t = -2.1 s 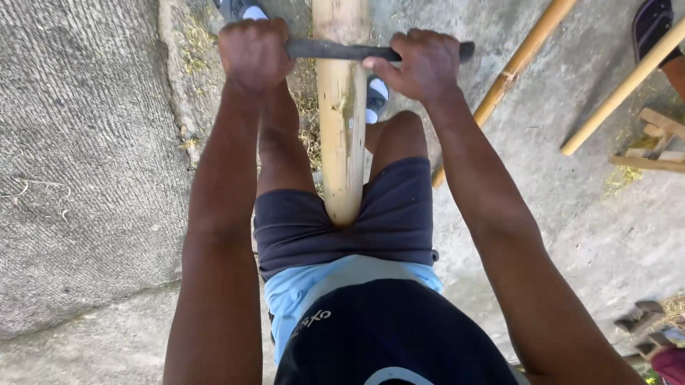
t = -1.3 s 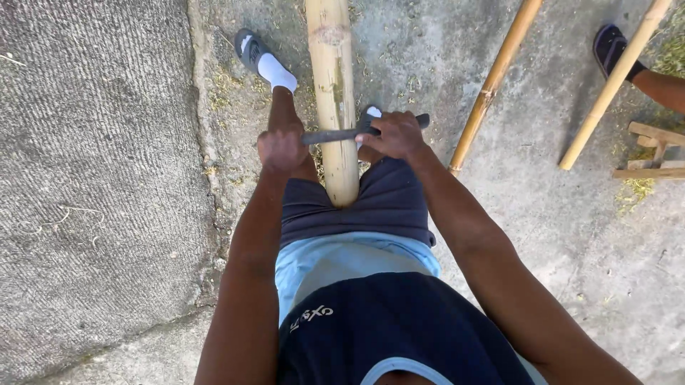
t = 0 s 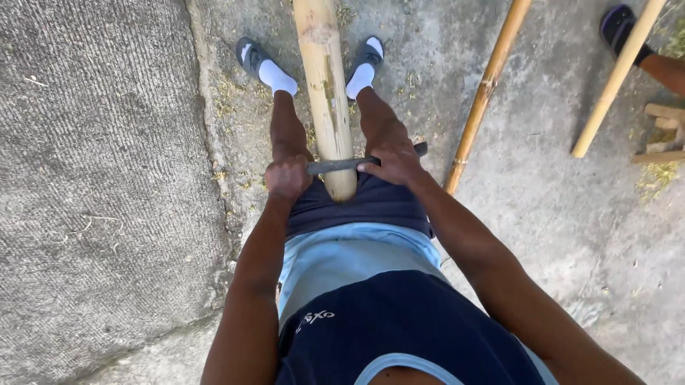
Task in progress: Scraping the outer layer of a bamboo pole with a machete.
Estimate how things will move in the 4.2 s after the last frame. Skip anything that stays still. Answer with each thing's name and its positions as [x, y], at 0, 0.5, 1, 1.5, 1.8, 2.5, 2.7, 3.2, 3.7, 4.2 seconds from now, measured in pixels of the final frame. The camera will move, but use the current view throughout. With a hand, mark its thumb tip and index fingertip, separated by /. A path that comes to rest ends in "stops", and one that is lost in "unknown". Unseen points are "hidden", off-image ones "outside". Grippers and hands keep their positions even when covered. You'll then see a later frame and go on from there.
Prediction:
machete with dark handle: [349, 164] [346, 164] [343, 163] [343, 162] [344, 162] [344, 160] [344, 161] [356, 152] [343, 81] [345, 84]
left hand: [307, 169]/[300, 169] [305, 164]/[300, 164] [303, 164]/[298, 163] [304, 166]/[299, 163] [302, 162]/[299, 162] [306, 164]/[298, 162] [303, 164]/[298, 163] [319, 166]/[307, 163] [322, 82]/[299, 78] [324, 88]/[300, 85]
right hand: [359, 171]/[376, 165] [359, 171]/[375, 164] [356, 170]/[371, 162] [356, 170]/[371, 162] [356, 170]/[371, 161] [356, 167]/[372, 160] [356, 168]/[373, 161] [344, 161]/[353, 152] [337, 85]/[354, 84] [335, 90]/[355, 89]

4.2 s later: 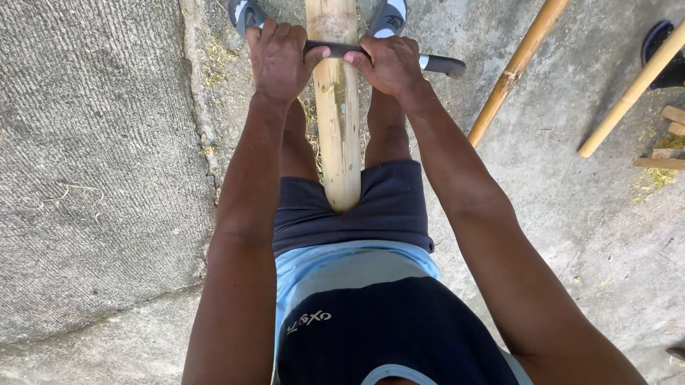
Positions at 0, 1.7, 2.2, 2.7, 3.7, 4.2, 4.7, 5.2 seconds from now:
machete with dark handle: [356, 51] hidden [357, 84] [360, 43] [362, 58] [360, 93] [353, 57] [363, 59]

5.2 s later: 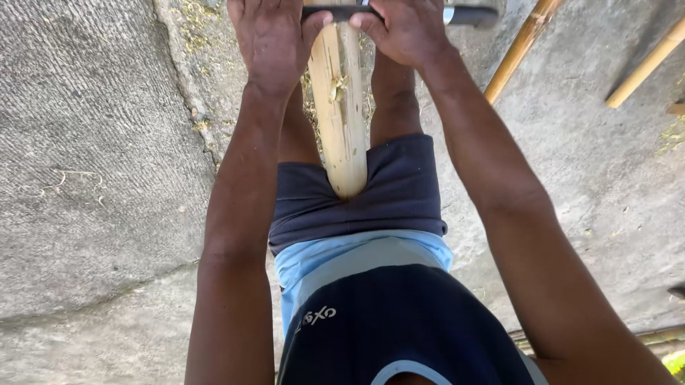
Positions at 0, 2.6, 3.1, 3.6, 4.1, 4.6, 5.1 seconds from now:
machete with dark handle: [364, 13] [358, 58] [349, 16] [355, 28] [355, 72] [355, 63] [355, 53]
left hand: [330, 15]/outside [332, 58]/[300, 57] [306, 13]/[295, 4] [326, 28]/[295, 6] [330, 74]/[296, 73] [299, 3]/[286, 8] [332, 53]/[299, 41]
right hand: [355, 23]/[374, 11] [349, 66]/[376, 64] unknown

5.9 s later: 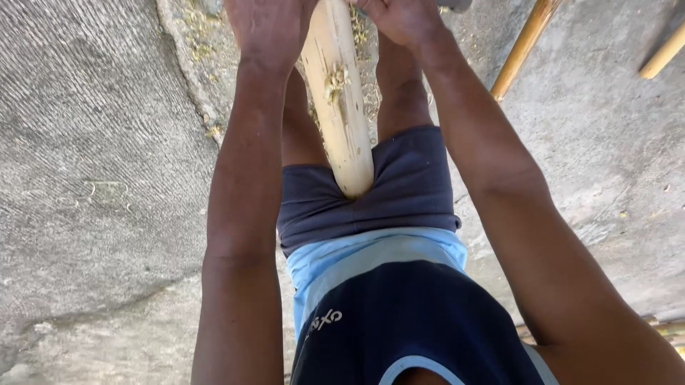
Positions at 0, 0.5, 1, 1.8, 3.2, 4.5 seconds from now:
machete with dark handle: [359, 0] [352, 61] [357, 64] [350, 41] [343, 43] [350, 39]
left hand: outside/[294, 5] [329, 64]/[297, 64] [311, 84]/[287, 61] [316, 55]/[276, 39] [320, 50]/[282, 48] [324, 43]/[297, 34]

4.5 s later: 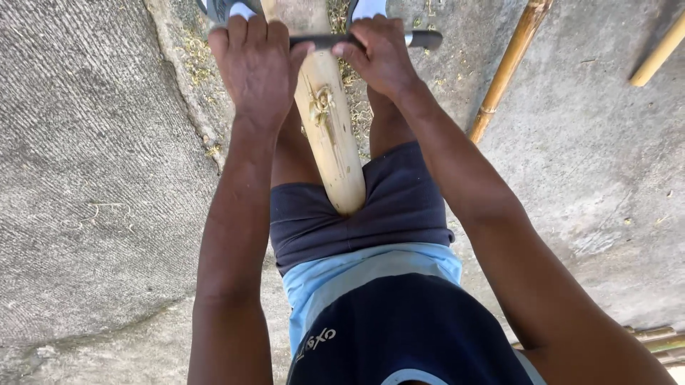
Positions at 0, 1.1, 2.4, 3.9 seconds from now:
machete with dark handle: [334, 42] [342, 34] [343, 33] [358, 50]
left hand: [307, 47]/[277, 38] [328, 29]/[297, 26] unknown
right hand: [331, 49]/[357, 43] [343, 40]/[351, 32] [341, 43]/[362, 40] [364, 58]/[389, 55]

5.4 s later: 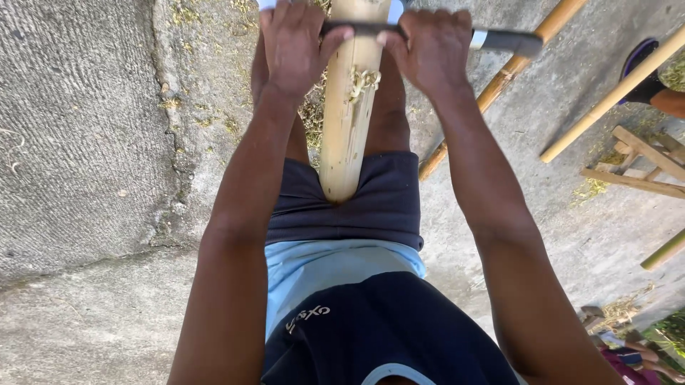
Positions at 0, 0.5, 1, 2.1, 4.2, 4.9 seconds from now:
machete with dark handle: [396, 32] [400, 74] [398, 34] [391, 36] outside [400, 1]
right hand: [378, 37]/[404, 34] [376, 75]/[403, 73] [378, 43]/[406, 39] [379, 45]/[407, 45] [398, 15]/[415, 21] [394, 8]/[419, 26]

